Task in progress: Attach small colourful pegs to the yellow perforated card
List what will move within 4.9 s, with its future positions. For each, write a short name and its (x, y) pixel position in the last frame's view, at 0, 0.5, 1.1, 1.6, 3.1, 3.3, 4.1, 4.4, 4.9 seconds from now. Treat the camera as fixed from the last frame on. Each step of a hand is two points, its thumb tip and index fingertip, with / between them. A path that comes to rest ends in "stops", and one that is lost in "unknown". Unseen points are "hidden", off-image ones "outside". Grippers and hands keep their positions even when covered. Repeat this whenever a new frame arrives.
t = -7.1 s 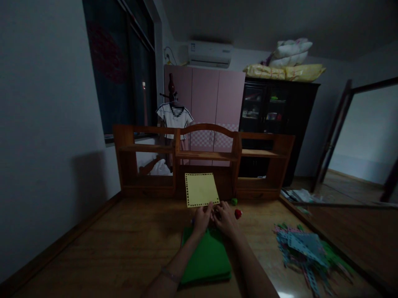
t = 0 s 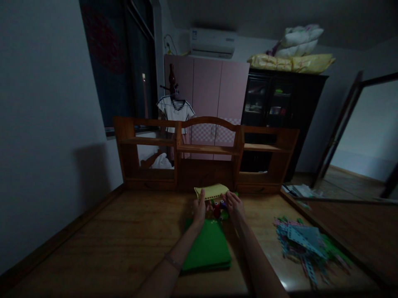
yellow perforated card: (211, 191) (212, 194) (212, 192) (212, 191) (203, 188) (207, 183) (211, 183) (211, 185) (202, 184)
left hand: (204, 193)/(210, 203) (212, 196)/(211, 202) (214, 197)/(215, 202) (213, 197)/(212, 200) (212, 199)/(209, 194) (212, 198)/(210, 195) (211, 194)/(212, 198) (217, 199)/(216, 198) (211, 196)/(214, 201)
right hand: (229, 195)/(228, 193) (229, 196)/(229, 193) (228, 198)/(227, 194) (226, 195)/(225, 195) (220, 205)/(218, 201) (220, 205)/(218, 202) (225, 206)/(223, 201) stops

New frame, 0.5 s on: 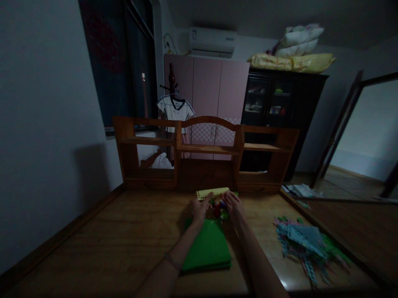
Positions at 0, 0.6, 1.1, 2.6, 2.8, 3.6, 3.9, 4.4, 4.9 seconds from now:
yellow perforated card: (212, 194) (212, 192) (211, 191) (203, 188) (207, 182) (211, 183) (211, 185) (202, 183) (201, 183)
purple peg: hidden hidden hidden hidden hidden hidden hidden (225, 204) (228, 195)
left hand: (212, 195)/(211, 202) (214, 197)/(215, 202) (212, 196)/(212, 200) (212, 198)/(209, 194) (212, 198)/(210, 195) (210, 194)/(211, 198) stops
right hand: (229, 196)/(229, 193) (228, 198)/(227, 194) (226, 195)/(225, 195) (220, 204)/(218, 201) (220, 204)/(218, 201) (225, 206)/(223, 201) (225, 206)/(223, 201) (224, 206)/(224, 203) (227, 197)/(228, 197)

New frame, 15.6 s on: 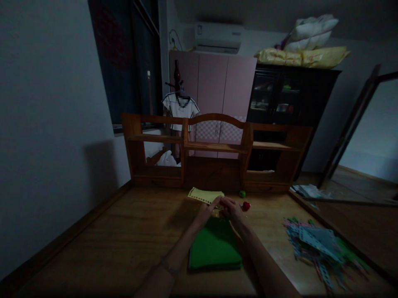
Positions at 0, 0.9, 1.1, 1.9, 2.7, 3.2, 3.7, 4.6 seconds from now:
left hand: (220, 199)/(221, 197) (215, 197)/(215, 204) (214, 197)/(214, 204) (215, 198)/(214, 207) (215, 196)/(216, 205) (216, 197)/(214, 207) (215, 196)/(210, 207) (212, 195)/(211, 206)
right hand: (223, 198)/(223, 205) (222, 197)/(219, 205) (222, 197)/(220, 204) (220, 200)/(218, 204) (221, 197)/(219, 202) (222, 197)/(220, 199) (221, 199)/(220, 202) (228, 193)/(223, 196)

